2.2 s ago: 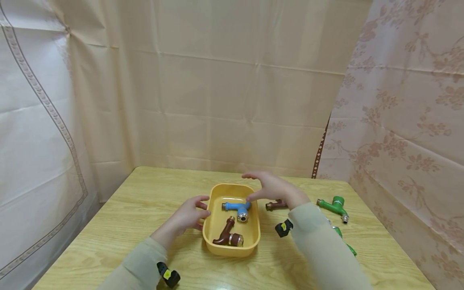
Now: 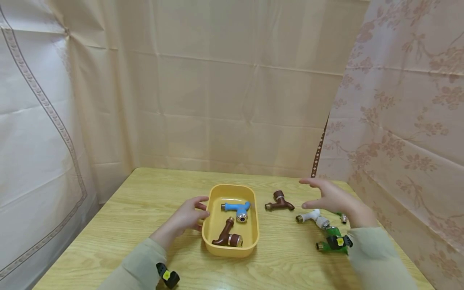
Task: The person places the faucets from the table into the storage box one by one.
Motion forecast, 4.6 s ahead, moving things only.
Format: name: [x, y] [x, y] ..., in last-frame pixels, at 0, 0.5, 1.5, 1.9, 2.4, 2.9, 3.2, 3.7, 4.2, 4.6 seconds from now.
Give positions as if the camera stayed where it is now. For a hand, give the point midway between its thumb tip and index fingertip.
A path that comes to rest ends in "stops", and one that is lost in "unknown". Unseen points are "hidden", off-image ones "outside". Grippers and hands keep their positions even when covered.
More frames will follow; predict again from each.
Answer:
right hand: [300, 192] [310, 198] [326, 213] [328, 218] [329, 226] [330, 231] [330, 232] [330, 233] [330, 231] [333, 230]

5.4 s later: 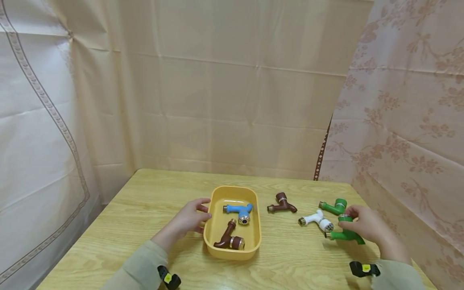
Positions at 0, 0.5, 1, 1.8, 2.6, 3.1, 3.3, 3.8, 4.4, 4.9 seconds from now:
green faucet: [346, 233] [343, 229] [335, 226] [311, 212] [287, 201] [274, 196] [267, 196] [254, 196] [241, 199] [233, 207]
right hand: [342, 219] [339, 217] [332, 214] [307, 200] [286, 189] [271, 186] [264, 186] [250, 186] [238, 187] [228, 195]

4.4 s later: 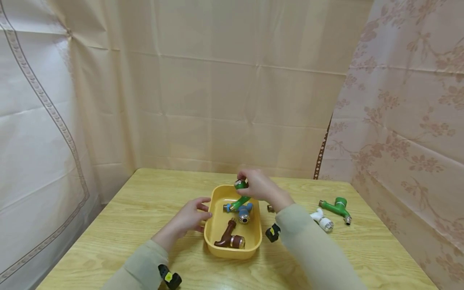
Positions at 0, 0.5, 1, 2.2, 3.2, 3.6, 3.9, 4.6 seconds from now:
green faucet: [241, 198] [233, 206] [229, 210] [224, 215] stops
right hand: [238, 187] [228, 195] [223, 198] [228, 194] [249, 181] [263, 179] [273, 178] [296, 181]

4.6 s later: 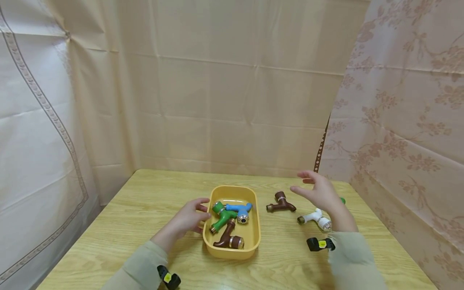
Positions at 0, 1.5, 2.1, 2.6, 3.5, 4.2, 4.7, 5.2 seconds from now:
right hand: [295, 180] [313, 200] [317, 208] [317, 212] [317, 216] [317, 218] [317, 217] [317, 214]

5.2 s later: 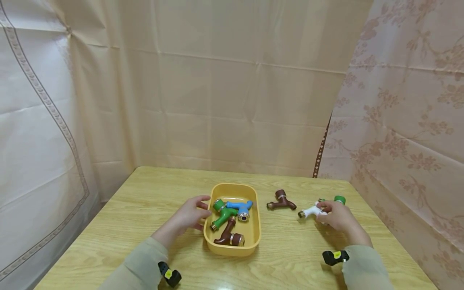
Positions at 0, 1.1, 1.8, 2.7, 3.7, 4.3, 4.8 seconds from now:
white faucet: [314, 210] [314, 197] [309, 196] [284, 196] [263, 193] [252, 195] [242, 200]
right hand: [317, 212] [316, 199] [312, 198] [288, 197] [265, 195] [256, 197] [245, 200]

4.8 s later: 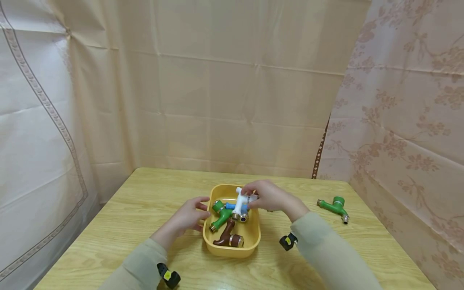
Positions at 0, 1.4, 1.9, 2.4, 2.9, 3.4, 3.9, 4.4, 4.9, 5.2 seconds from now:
white faucet: [241, 201] [226, 215] [225, 223] stops
right hand: [245, 201] [229, 213] [230, 208] [232, 202] [237, 192] [246, 180] [257, 174] [267, 168] [275, 169] [279, 171]

